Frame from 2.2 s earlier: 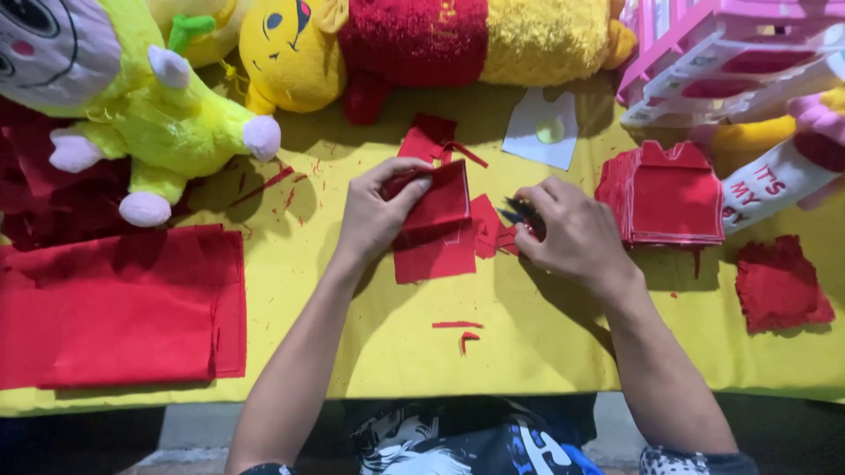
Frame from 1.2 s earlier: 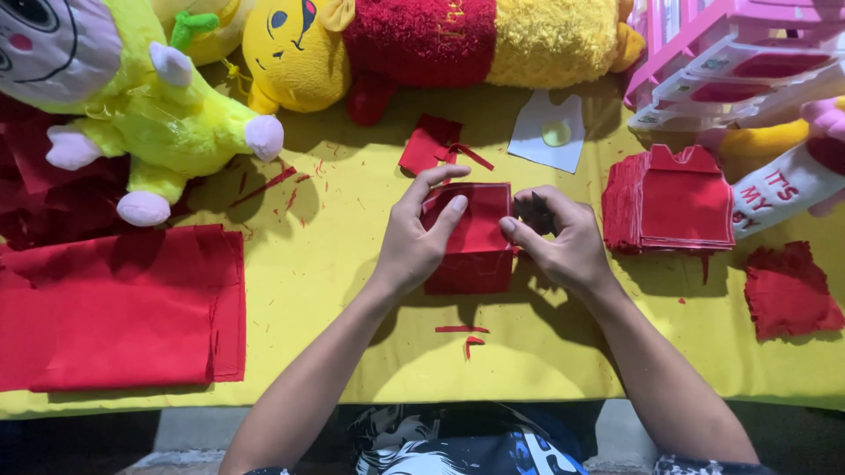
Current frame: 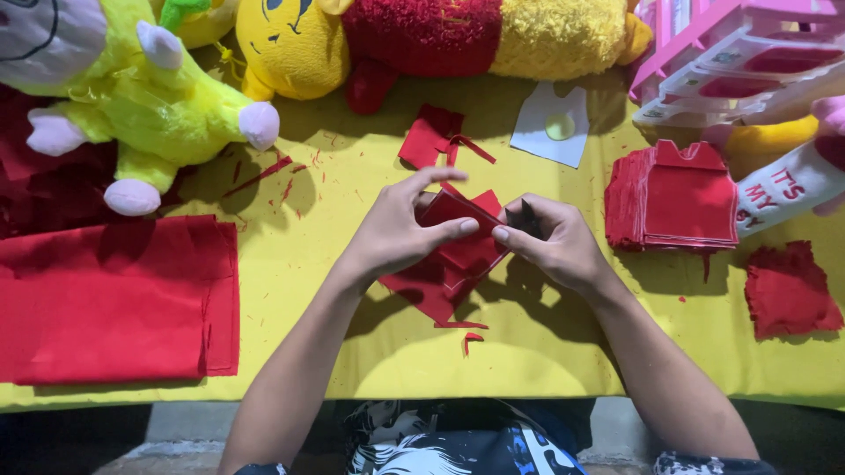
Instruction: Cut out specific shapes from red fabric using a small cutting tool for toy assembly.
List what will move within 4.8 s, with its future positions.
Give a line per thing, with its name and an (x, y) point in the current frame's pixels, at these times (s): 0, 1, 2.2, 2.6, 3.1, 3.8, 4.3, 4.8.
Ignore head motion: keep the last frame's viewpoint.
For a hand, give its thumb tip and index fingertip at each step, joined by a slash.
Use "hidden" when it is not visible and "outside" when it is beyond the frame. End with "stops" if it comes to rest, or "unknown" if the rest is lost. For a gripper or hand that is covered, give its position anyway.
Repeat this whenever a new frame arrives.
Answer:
folded red fabric with white outline: (456, 256) (456, 267) (443, 271) (443, 271) (447, 266) stops
small black thread snips: (524, 216) (521, 224) (523, 241) (523, 241) (532, 228) (542, 233) stops
left hand: (466, 230)/(468, 180) (479, 226)/(488, 223) (473, 253)/(480, 237) (479, 255)/(469, 242) (476, 234)/(481, 216) (474, 226)/(479, 211) stops
right hand: (496, 234)/(496, 227) (521, 199)/(504, 211) (495, 245)/(489, 241) (493, 246)/(488, 244) (503, 234)/(497, 226) (513, 234)/(494, 225) stops

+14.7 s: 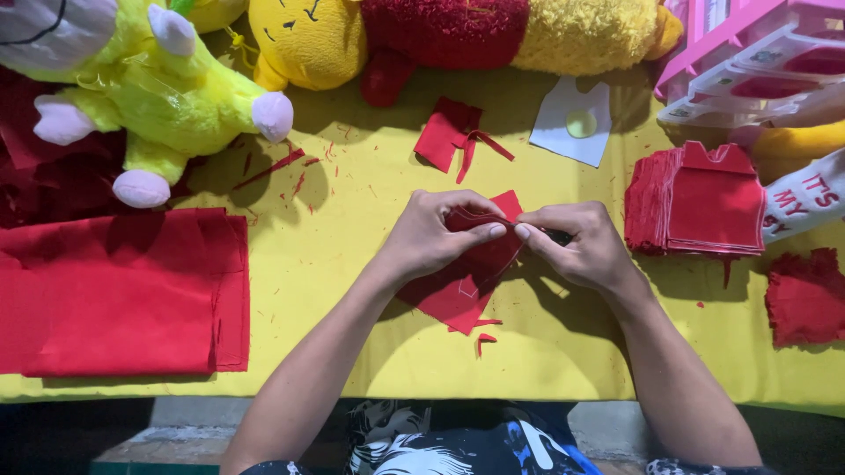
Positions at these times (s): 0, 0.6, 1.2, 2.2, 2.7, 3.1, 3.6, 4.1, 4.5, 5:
small black thread snips: (553, 235) (553, 233) (553, 208) (555, 219) (550, 223) stops
left hand: (504, 232)/(507, 215) (504, 232)/(506, 215) (488, 221)/(496, 200) (491, 216)/(500, 197) (492, 217)/(500, 201) (496, 221)/(503, 207) (495, 223)/(504, 207) (497, 223)/(506, 209) stops
right hand: (521, 227)/(505, 225) (522, 226)/(507, 224) (546, 201)/(530, 199) (535, 229)/(526, 210) (535, 226)/(524, 215) stops

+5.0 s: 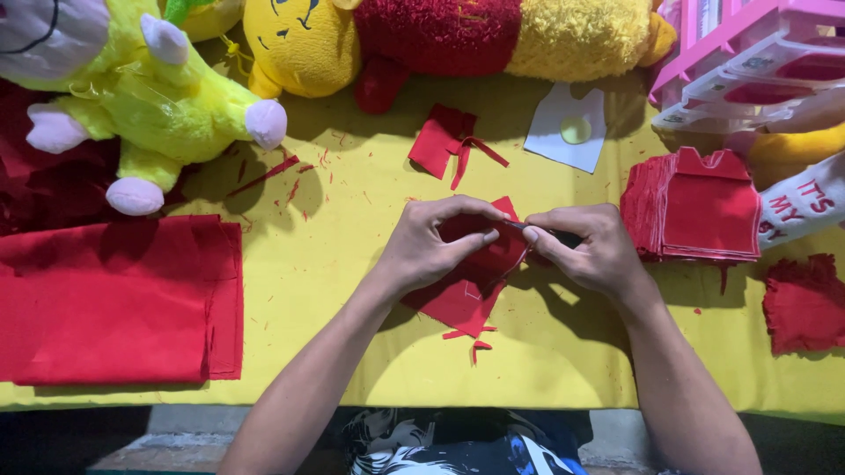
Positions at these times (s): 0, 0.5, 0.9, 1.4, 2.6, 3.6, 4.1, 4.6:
left hand: (498, 235)/(506, 215) (499, 236)/(506, 215) (502, 237)/(510, 217) (505, 238)/(511, 215) (495, 233)/(500, 188) (497, 231)/(499, 219) (498, 232)/(504, 223) (497, 233)/(502, 226)

